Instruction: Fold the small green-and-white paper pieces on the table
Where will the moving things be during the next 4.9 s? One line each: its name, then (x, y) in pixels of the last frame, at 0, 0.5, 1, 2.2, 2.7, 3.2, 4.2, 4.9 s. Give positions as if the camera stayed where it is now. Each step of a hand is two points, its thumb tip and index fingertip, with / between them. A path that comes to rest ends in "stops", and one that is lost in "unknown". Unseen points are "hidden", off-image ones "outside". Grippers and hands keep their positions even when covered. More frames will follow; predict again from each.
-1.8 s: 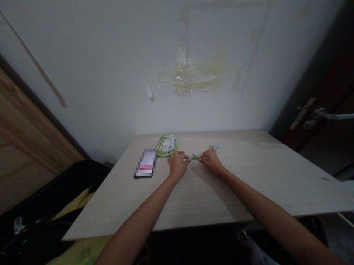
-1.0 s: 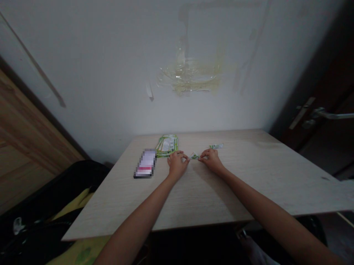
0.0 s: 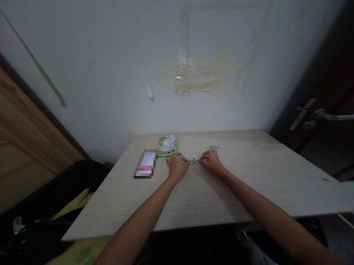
left hand: (189, 161)/(188, 163) (190, 163)/(192, 161) (191, 164)/(192, 162) (193, 164)/(193, 162) (193, 164)/(193, 163) (194, 162)/(193, 164) (194, 162)/(195, 163) (193, 161)/(193, 159)

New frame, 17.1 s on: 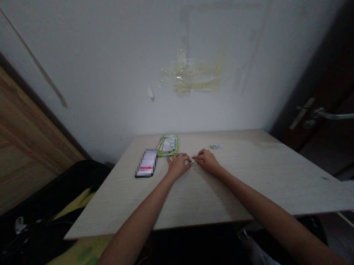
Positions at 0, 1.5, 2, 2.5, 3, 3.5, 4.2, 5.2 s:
left hand: (191, 164)/(191, 162) (191, 159)/(191, 159) (191, 159)/(191, 159) (190, 158)/(191, 159) (190, 157)/(190, 158) (188, 156)/(188, 157) (186, 158)/(186, 159) (190, 160)/(191, 158)
right hand: (196, 160)/(193, 157) (196, 159)/(195, 159) (197, 159)/(196, 160) (197, 158)/(196, 159) (198, 157)/(197, 157) (200, 155)/(198, 156) (202, 155)/(201, 156) (200, 159)/(196, 159)

